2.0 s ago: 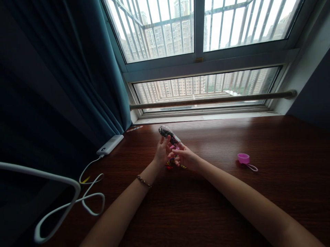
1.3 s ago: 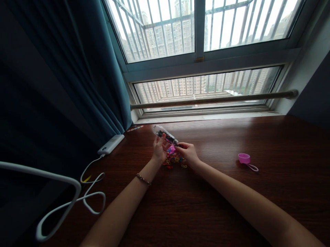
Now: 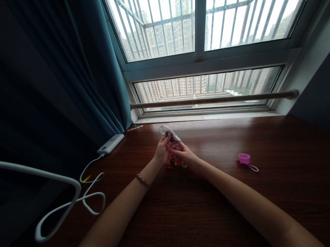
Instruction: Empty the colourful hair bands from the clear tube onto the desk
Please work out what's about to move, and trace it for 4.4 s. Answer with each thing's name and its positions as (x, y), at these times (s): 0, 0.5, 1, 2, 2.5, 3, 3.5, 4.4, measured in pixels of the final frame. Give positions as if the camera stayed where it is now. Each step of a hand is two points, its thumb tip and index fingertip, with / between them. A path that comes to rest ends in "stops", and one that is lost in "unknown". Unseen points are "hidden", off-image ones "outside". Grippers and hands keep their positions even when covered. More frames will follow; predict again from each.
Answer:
clear plastic tube: (171, 135) (167, 135) (166, 134) (172, 136) (168, 134) (166, 134) (161, 133) (166, 134)
left hand: (170, 136)/(171, 133) (166, 135)/(166, 132) (166, 135)/(162, 129) (171, 136)/(170, 131) (167, 135)/(166, 129) (165, 135)/(164, 129) (161, 133)/(159, 128) (171, 136)/(164, 126)
right hand: (171, 150)/(171, 141) (175, 147)/(173, 147) (175, 146)/(176, 146) (173, 151)/(172, 139) (175, 146)/(172, 143) (177, 145)/(176, 144) (179, 141)/(177, 147) (179, 146)/(180, 146)

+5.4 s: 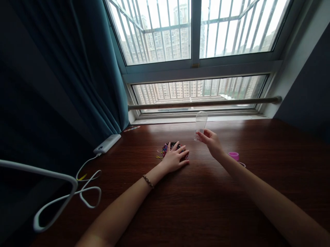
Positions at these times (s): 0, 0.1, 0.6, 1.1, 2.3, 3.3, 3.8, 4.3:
clear plastic tube: (201, 126) (204, 129) (205, 132) (206, 132) (194, 144) (199, 148) stops
pink cap with loop: (234, 156) (234, 156) (234, 156) (234, 156) (224, 149) (213, 143) stops
left hand: (189, 162)/(190, 152) (186, 157)/(187, 151) (182, 155)/(185, 147) (178, 148)/(179, 147) (192, 153)/(191, 144) stops
right hand: (199, 133)/(198, 132) (204, 136)/(202, 135) (206, 140)/(203, 138) (207, 139)/(204, 138) (223, 153)/(223, 149) (209, 152)/(209, 142) (212, 147)/(207, 138) (211, 140)/(211, 142)

